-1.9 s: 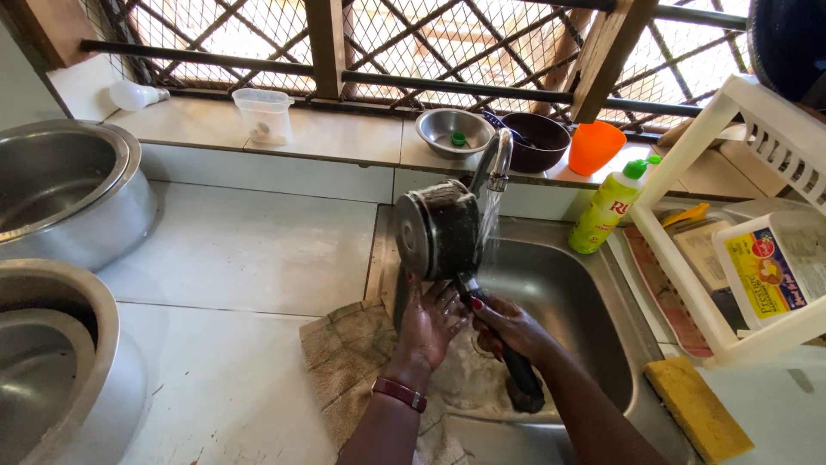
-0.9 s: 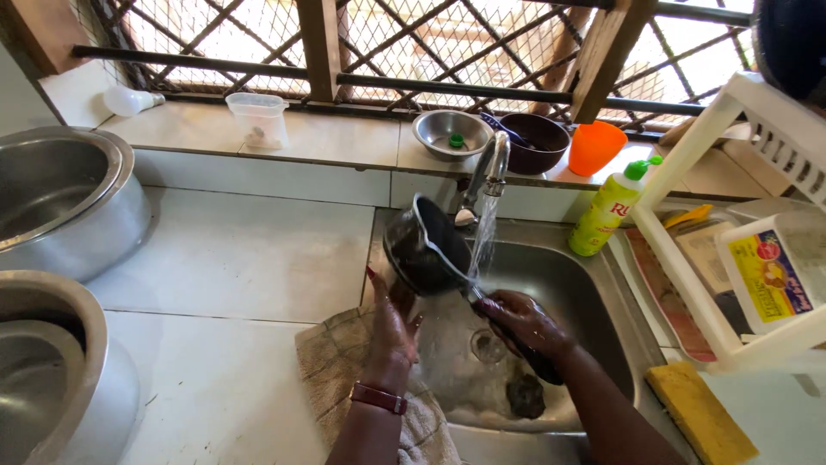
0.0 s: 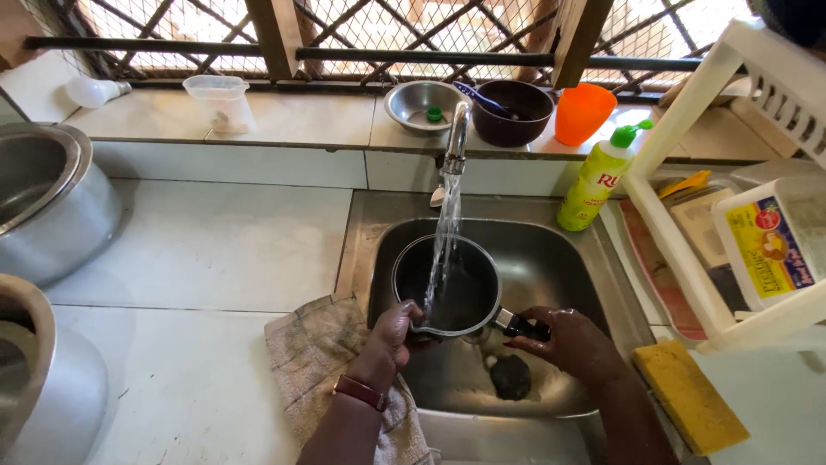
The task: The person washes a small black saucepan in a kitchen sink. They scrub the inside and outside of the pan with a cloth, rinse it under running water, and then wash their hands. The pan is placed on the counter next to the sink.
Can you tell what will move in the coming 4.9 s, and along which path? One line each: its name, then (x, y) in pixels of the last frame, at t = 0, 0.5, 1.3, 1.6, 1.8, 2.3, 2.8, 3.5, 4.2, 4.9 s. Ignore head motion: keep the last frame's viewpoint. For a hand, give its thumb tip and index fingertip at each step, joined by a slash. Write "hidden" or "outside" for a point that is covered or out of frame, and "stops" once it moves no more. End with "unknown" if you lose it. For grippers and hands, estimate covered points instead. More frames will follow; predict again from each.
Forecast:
small black saucepan: (447, 287) (449, 293) (445, 268) (442, 298) (461, 273) (468, 289) (479, 280) (473, 294) (395, 241) (356, 228)
left hand: (419, 312)/(418, 313) (439, 303)/(434, 312) (419, 278)/(416, 285) (409, 271)/(395, 284) (409, 280)/(402, 281) (415, 293)/(420, 298) (436, 310)/(444, 307) (420, 280)/(432, 293) (387, 250)/(381, 251) (359, 254)/(334, 263)
right hand: (510, 345)/(517, 325) (504, 349)/(512, 336) (504, 323)/(521, 318) (502, 348)/(516, 350) (508, 332)/(523, 337) (517, 350)/(537, 345) (527, 346)/(558, 344) (516, 346)/(504, 373) (452, 310)/(465, 289) (436, 296)/(450, 288)

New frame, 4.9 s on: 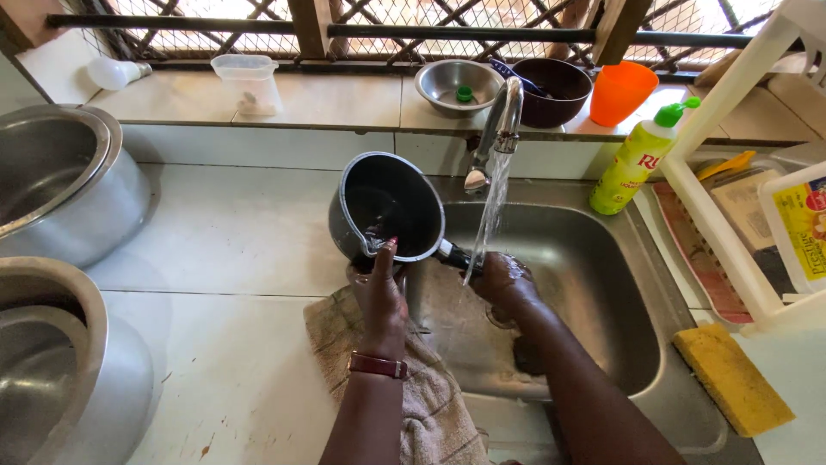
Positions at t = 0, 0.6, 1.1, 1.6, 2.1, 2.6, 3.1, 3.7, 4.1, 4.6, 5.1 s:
small black saucepan: (388, 211) (339, 209) (425, 225) (472, 264) (465, 268) (468, 261) (466, 264) (461, 260) (462, 259) (472, 270) (482, 254)
left hand: (397, 236)/(367, 247) (344, 232)/(326, 239) (417, 252)/(413, 249) (467, 281)/(465, 286) (461, 295)/(457, 293) (460, 305)/(458, 300) (457, 288)/(458, 286) (447, 263)/(462, 271) (438, 264)/(466, 267) (415, 253)/(473, 272) (421, 254)/(468, 263)
right hand: (466, 280)/(480, 272) (447, 288)/(466, 289) (513, 335)/(521, 302) (563, 352)/(571, 344) (560, 369)/(563, 355) (553, 375)/(552, 354) (543, 355)/(559, 341) (450, 252)/(451, 225) (448, 279)/(441, 285) (497, 240)/(486, 235) (533, 217)/(525, 219)

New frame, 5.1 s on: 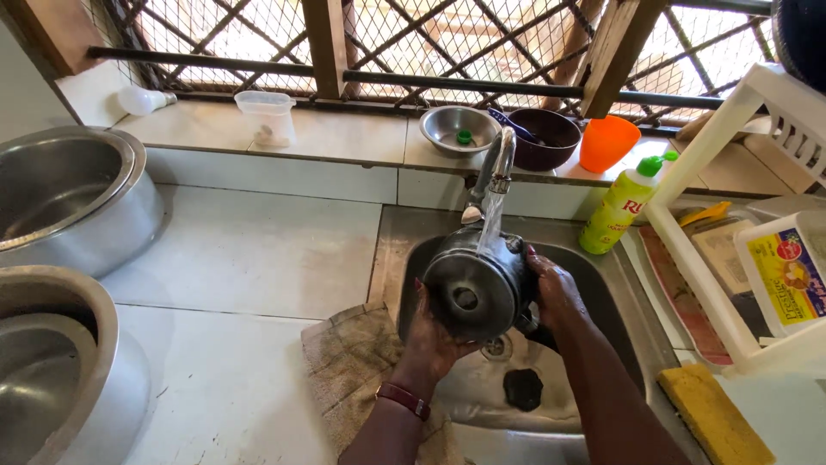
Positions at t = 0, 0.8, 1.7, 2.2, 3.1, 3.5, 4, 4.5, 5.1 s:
small black saucepan: (478, 284) (440, 268) (470, 279) (485, 280) (463, 289) stops
left hand: (419, 280)/(463, 292) (384, 270)/(426, 270) (416, 274)/(451, 286) (407, 270)/(463, 278) (454, 295)/(443, 307) (450, 299)/(437, 293) (451, 297)/(434, 292) (452, 295)/(431, 286) (449, 303)/(426, 295)
right hand: (526, 251)/(519, 253) (480, 222)/(484, 222) (513, 291)/(505, 280) (509, 337)/(518, 293) (500, 329)/(497, 324) stops

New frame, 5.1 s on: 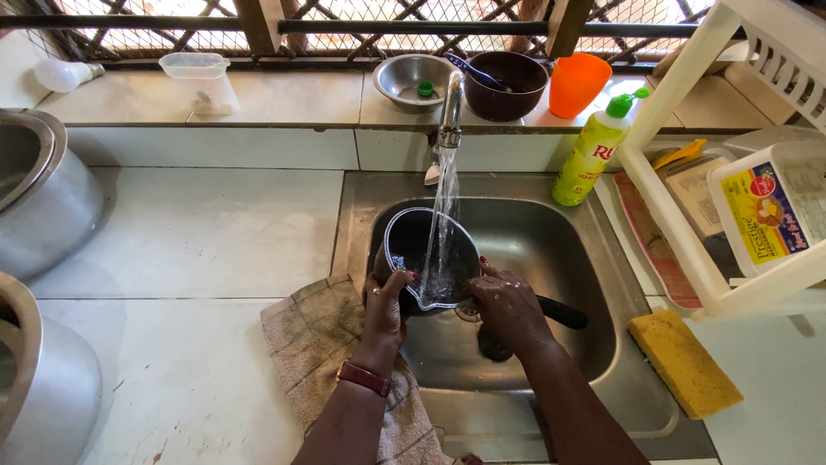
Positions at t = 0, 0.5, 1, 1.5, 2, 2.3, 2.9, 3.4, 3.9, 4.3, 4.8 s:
small black saucepan: (430, 260) (427, 257) (435, 271) (453, 260) (474, 250) (471, 250) (424, 218) (313, 161) (371, 181) (440, 220) (464, 227)
left hand: (415, 272)/(393, 266) (415, 267)/(396, 265) (425, 259)/(423, 267) (417, 278)/(419, 278) (438, 285)/(445, 287) (428, 280)/(430, 281) (357, 258)/(388, 277) (313, 257)/(333, 261) (323, 256)/(348, 271) (331, 258)/(356, 272) (405, 273)/(408, 284)
right hand: (470, 296)/(466, 294) (435, 258)/(430, 243) (440, 276)/(429, 265) (542, 341)/(556, 345) (548, 336)/(573, 322) (537, 332)/(563, 323) (474, 294)/(495, 276) (385, 245)/(393, 233) (444, 242)/(443, 244) (518, 284)/(525, 265) (537, 299)/(549, 283)

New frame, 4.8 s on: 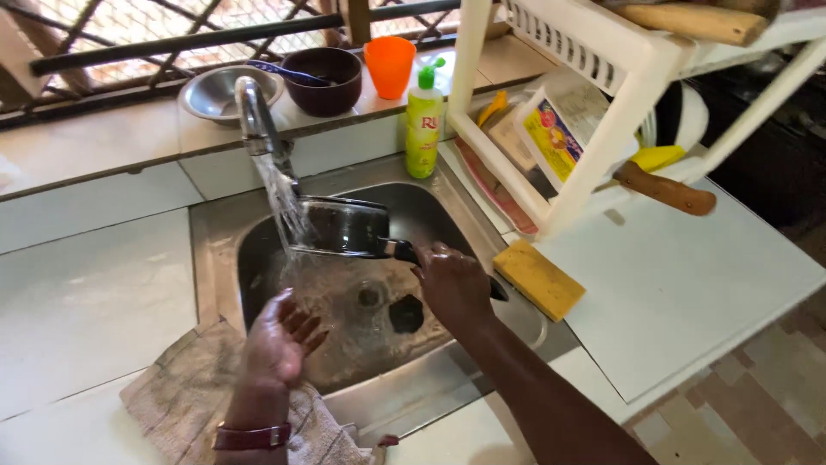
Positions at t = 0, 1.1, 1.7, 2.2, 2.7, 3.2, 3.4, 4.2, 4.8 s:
small black saucepan: (338, 227) (408, 242) (40, 373) stops
beige checked cloth: (213, 400) (213, 400) (213, 400) (275, 442) (488, 382) (617, 334) (633, 323) (664, 279) (511, 254)
yellow sponge: (538, 279) (538, 279) (538, 279) (538, 279) (538, 279) (538, 279) (583, 255) (413, 310) (215, 326)
left hand: (286, 292)/(294, 302) outside outside outside (414, 456)/(427, 385) (564, 303)/(569, 257) (556, 299)/(563, 290) (379, 347)/(377, 327) (208, 360)/(207, 356)
right hand: (414, 272)/(419, 254) (469, 310)/(457, 299) (106, 434)/(111, 449) outside/(294, 459) (540, 435)/(511, 402) (640, 391)/(646, 354) (673, 338)/(657, 326) (598, 249)/(606, 220) (454, 238)/(455, 205)

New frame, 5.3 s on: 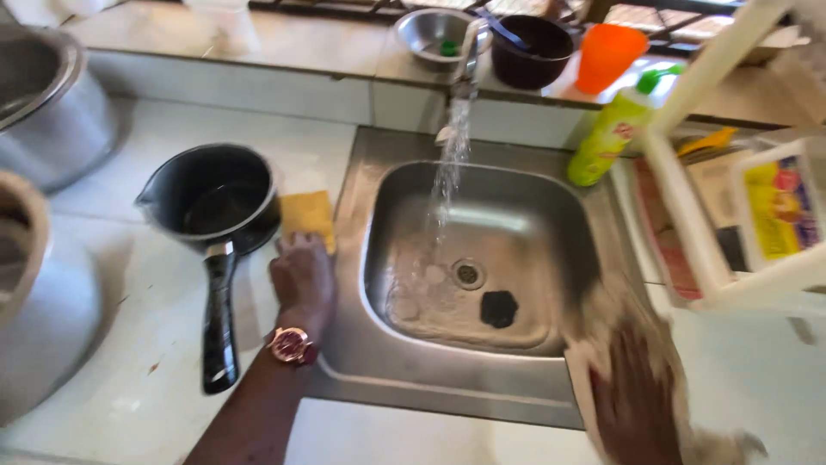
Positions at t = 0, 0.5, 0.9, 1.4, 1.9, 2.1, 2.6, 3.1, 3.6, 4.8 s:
beige checked cloth: (626, 362) (464, 396) (431, 309) (442, 222) (428, 209) (437, 232) (455, 223) (445, 223) (447, 211) (493, 282)
yellow sponge: (307, 221) (336, 203) stops
left hand: (331, 255)/(317, 250) (426, 260)/(411, 236) (386, 236)/(374, 212) (445, 198)/(441, 208) (446, 189)/(443, 199) (430, 220)/(431, 232) (438, 194)/(454, 216) (449, 211)/(457, 217) (458, 252)/(462, 257) (474, 246)/(465, 272)
right hand: (599, 387)/(598, 343) outside/(473, 456) (407, 239)/(398, 237) (445, 228)/(456, 230) (434, 240)/(443, 214) (440, 229)/(456, 192) (466, 222)/(460, 189) (467, 182)/(442, 211) (427, 196)/(415, 189) (533, 278)/(518, 252)

